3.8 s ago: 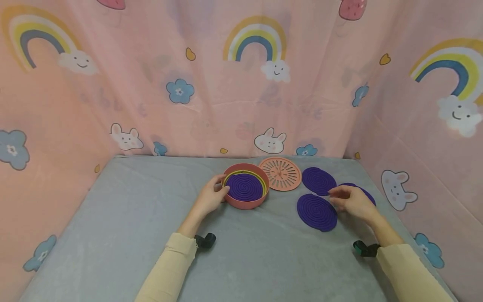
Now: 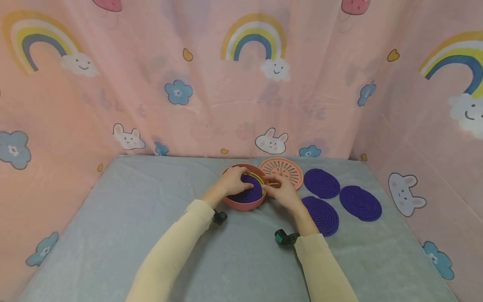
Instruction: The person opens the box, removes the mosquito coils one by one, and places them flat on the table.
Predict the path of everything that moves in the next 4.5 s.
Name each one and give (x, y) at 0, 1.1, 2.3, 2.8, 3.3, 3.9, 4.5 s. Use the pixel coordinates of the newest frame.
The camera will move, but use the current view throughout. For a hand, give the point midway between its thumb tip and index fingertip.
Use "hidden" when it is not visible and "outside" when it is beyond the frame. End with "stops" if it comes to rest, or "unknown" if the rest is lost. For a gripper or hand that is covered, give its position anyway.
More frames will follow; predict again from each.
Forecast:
purple spiral mosquito coil: (244, 189) (243, 186) (183, 178) (151, 179) (144, 186) stops
left hand: (258, 179) (250, 174) (188, 163) (153, 167) (144, 175) (150, 176) (177, 164)

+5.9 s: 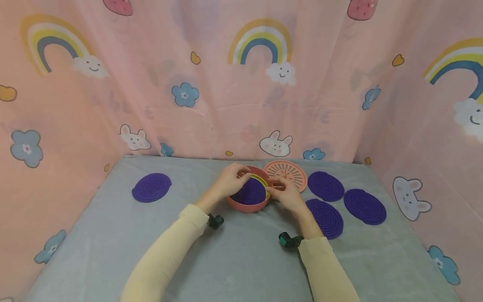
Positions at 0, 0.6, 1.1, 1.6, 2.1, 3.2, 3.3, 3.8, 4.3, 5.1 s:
purple spiral mosquito coil: (248, 191) (248, 191) (248, 191) (248, 190) (247, 189) (221, 170) (217, 170) (196, 170) (195, 180) (196, 183)
left hand: (258, 174) (262, 179) (260, 181) (260, 178) (259, 177) (230, 156) (224, 155) (201, 156) (197, 169) (201, 169)

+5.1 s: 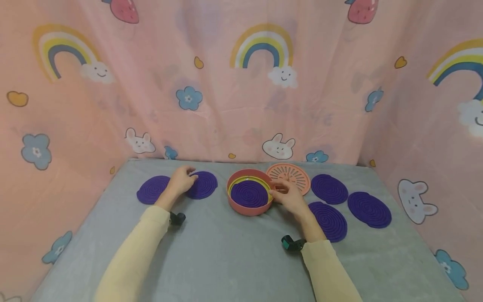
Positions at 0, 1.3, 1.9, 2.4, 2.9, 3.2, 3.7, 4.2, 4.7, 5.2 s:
purple spiral mosquito coil: (249, 194) (249, 194) (249, 194) (249, 194) (249, 191) (249, 191) (248, 188) (235, 183) (208, 186) (181, 198)
left hand: (204, 171) (253, 174) (263, 180) (261, 181) (263, 180) (260, 180) (256, 173) (243, 166) (216, 170) (187, 183)

